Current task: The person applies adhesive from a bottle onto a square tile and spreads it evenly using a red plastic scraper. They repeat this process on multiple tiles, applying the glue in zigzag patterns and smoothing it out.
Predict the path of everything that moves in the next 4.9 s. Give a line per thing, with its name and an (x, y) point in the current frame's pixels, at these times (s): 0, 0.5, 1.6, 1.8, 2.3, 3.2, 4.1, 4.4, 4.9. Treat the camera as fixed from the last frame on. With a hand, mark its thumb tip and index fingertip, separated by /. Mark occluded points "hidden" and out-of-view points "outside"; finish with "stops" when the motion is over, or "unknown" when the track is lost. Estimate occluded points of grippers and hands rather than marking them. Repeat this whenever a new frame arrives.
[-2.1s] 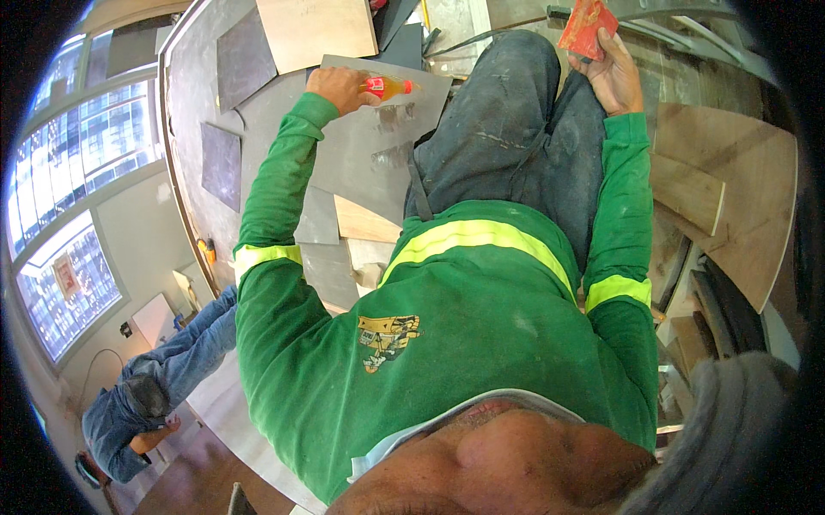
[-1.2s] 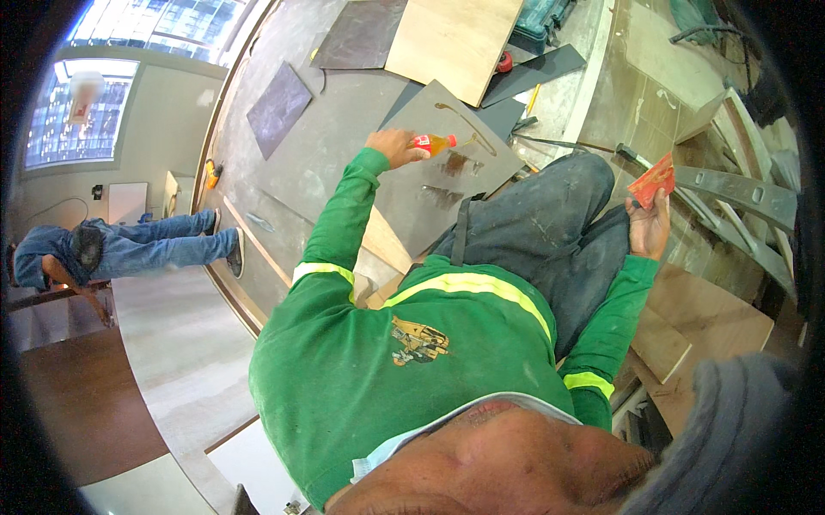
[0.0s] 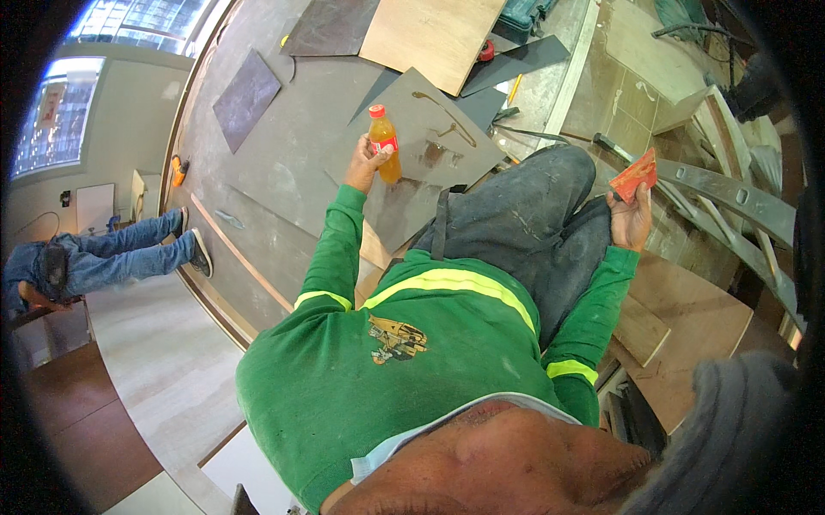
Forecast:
glue bottle with red label: (384, 144) (388, 144) (382, 130) (380, 129) (375, 125) (363, 123) (334, 119) (385, 126) (420, 111)
red plastic scraper: (634, 175) (634, 175) (633, 175) (633, 176) (635, 175) (622, 173) (624, 171) (625, 170) (559, 161)
left hand: (390, 146)/(383, 133) (399, 152)/(385, 130) (385, 127)/(386, 123) (384, 127)/(384, 123) (380, 125)/(374, 117) (361, 134)/(362, 121) (347, 123)/(327, 110) (391, 124)/(358, 105) (415, 126)/(407, 80)
right hand: (647, 188)/(641, 171) (647, 187)/(641, 171) (646, 186)/(639, 170) (647, 187)/(640, 170) (648, 188)/(640, 171) (636, 182)/(630, 163) (638, 179)/(630, 165) (639, 178)/(630, 164) (570, 161)/(558, 155)

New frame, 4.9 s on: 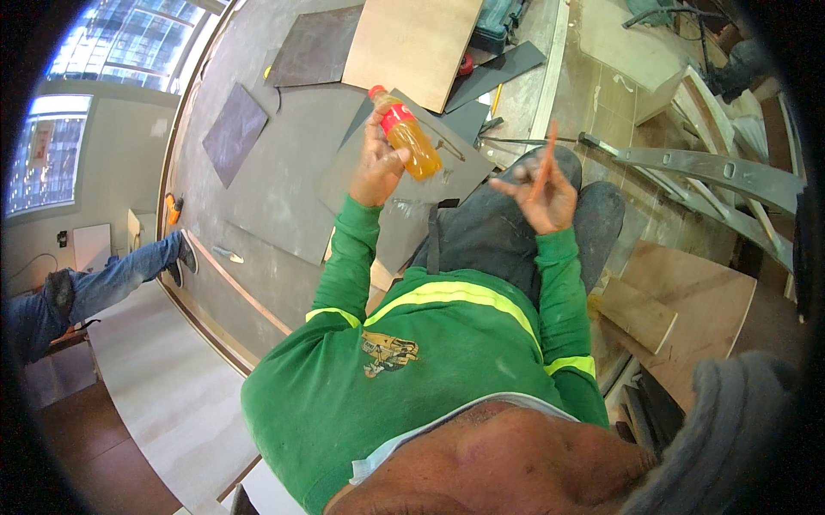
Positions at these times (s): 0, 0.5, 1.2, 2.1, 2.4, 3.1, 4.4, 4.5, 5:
glue bottle with red label: (406, 133) (463, 156) (385, 136) (359, 94) (361, 88) (361, 82) (289, 174) (301, 162) (355, 104)
red plastic scraper: (545, 165) (523, 166) (507, 151) (525, 156) stops
left hand: (403, 148)/(390, 103) (470, 223)/(457, 129) (394, 139)/(376, 116) (380, 92)/(365, 87) (383, 90)/(369, 86) (383, 85)/(368, 81) (307, 171)/(297, 169) (321, 159)/(310, 157) (377, 109)/(368, 105)
right hand: (555, 163)/(544, 159) (537, 164)/(517, 148) (528, 147)/(500, 136) (542, 158)/(518, 145) (543, 160)/(521, 147) (544, 159)/(526, 149) stops

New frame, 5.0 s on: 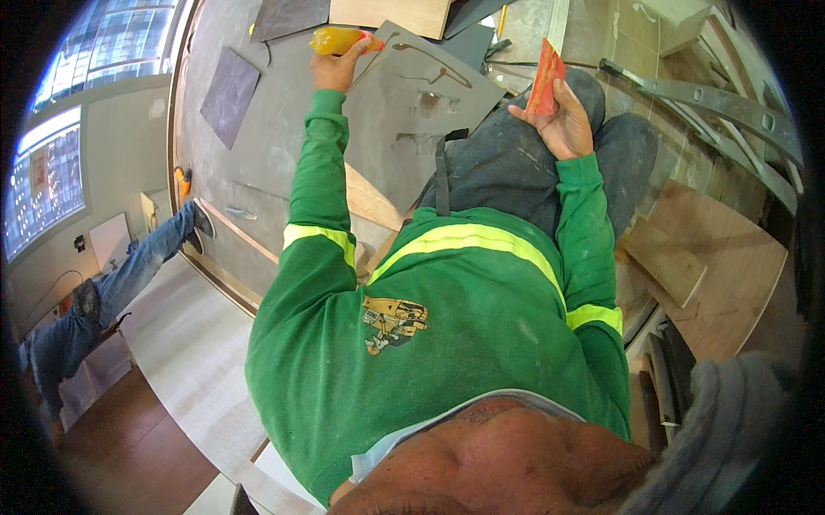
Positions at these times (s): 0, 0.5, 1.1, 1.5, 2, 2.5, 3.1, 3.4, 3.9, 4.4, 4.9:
glue bottle with red label: (343, 41) (308, 130) (363, 43) (319, 124) (363, 69) (326, 141) (385, 58) (355, 132) (390, 94) (357, 138) (423, 74)
left hand: (367, 42)/(358, 40) (325, 127)/(317, 124) (384, 50)/(372, 45) (338, 123)/(329, 118) (387, 75)/(375, 69) (344, 142)/(335, 136) (408, 67)/(394, 58) (375, 138)/(366, 132) (412, 107)/(400, 97) (380, 145)/(369, 135) (445, 89)/(432, 76)

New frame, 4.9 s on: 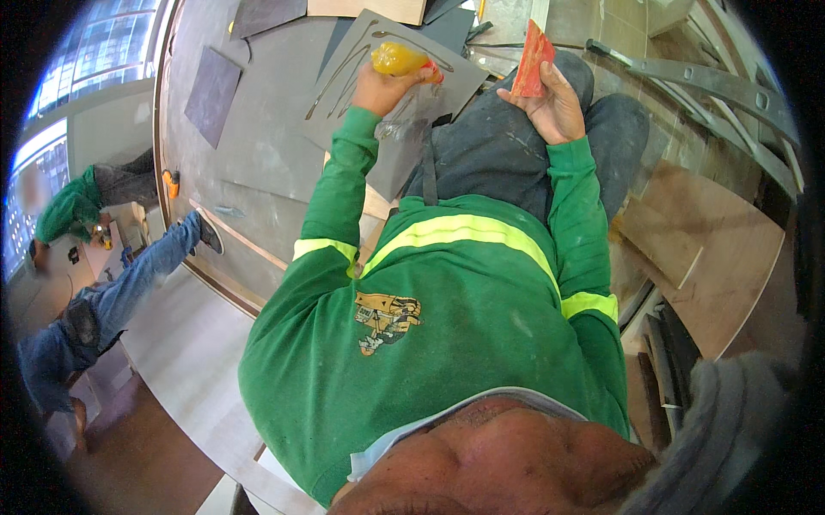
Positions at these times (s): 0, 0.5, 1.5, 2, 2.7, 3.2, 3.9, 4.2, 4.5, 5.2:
glue bottle with red label: (404, 61) (353, 119) (327, 110) (272, 70) (272, 64) (267, 72) (267, 78) (263, 71) (268, 63) (267, 64)
red plastic scraper: (534, 61) (534, 60) (393, 92) (426, 79) (432, 83) (433, 81) (480, 43) (483, 44) (478, 43) (456, 51)
left hand: (427, 75)/(413, 62) (374, 125)/(365, 115) (322, 110)/(336, 96) (271, 75)/(289, 67) (271, 66)/(305, 53) (283, 78)/(306, 63) (256, 73)/(265, 85) (275, 63)/(273, 67) (300, 59)/(276, 62) (283, 124)/(284, 128)
right hand: (551, 66)/(530, 52) (554, 65)/(533, 53) (397, 84)/(397, 91) (429, 72)/(424, 75) (436, 79)/(434, 82) (435, 75)/(431, 77) (489, 43)/(481, 39) (492, 40)/(484, 40) (489, 39)/(480, 37) (459, 40)/(456, 43)

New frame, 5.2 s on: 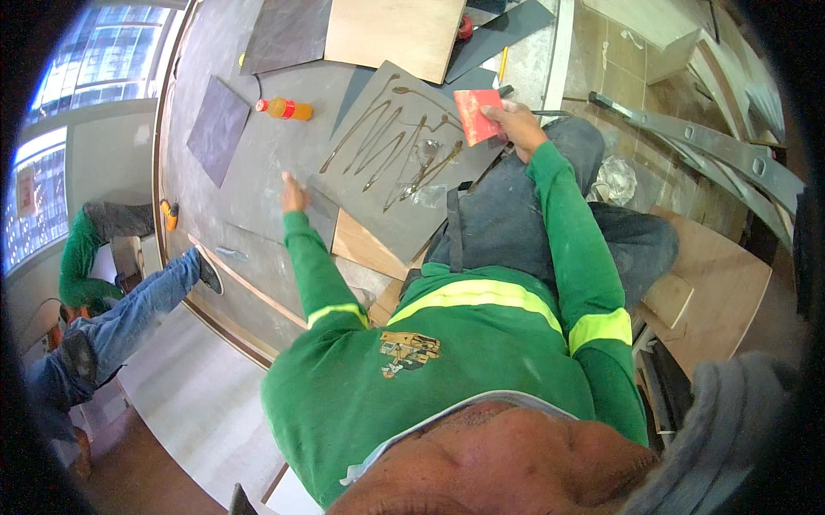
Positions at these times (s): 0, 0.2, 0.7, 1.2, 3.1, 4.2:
red plastic scraper: (478, 116) (470, 121) (468, 111) (729, 159) (686, 181) (693, 202)
gray square tile: (400, 152) (403, 157) (382, 156) (543, 139) (585, 204) (586, 205)
left hand: (297, 171)/(297, 173) (324, 201)/(334, 198) (277, 180)/(284, 170) (392, 46)/(413, 45) (524, 109)/(528, 102) (529, 111)/(535, 107)
right hand: (483, 106)/(478, 107) (471, 114)/(472, 114) (476, 105)/(472, 103) (740, 172)/(735, 145) (684, 187)/(687, 186) (693, 201)/(693, 205)

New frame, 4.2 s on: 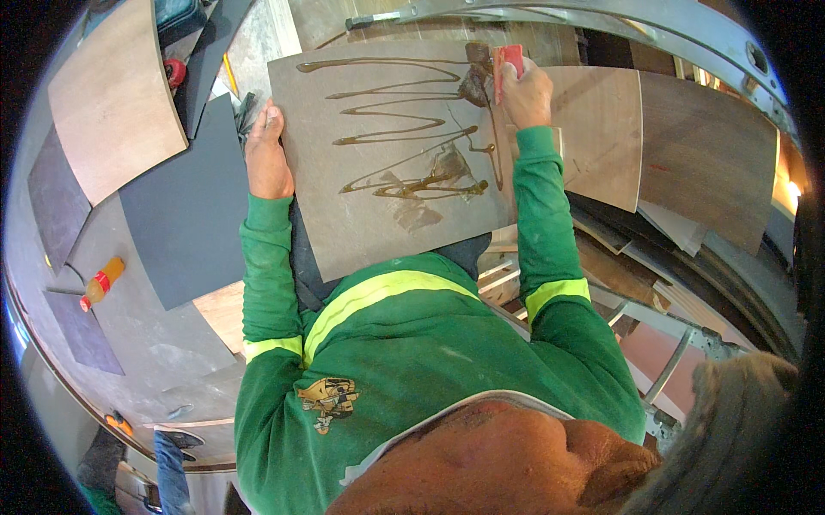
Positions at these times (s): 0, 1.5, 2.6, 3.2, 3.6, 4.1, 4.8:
red plastic scraper: (509, 64) (516, 67) (509, 59) (500, 94) (515, 84) (506, 96) (519, 103)
right hand: (509, 64)/(510, 66) (520, 74)/(518, 64) (522, 63)/(513, 52) (519, 107)/(507, 94) (534, 92)/(525, 80) (528, 106)/(516, 94) (540, 119)/(525, 102)

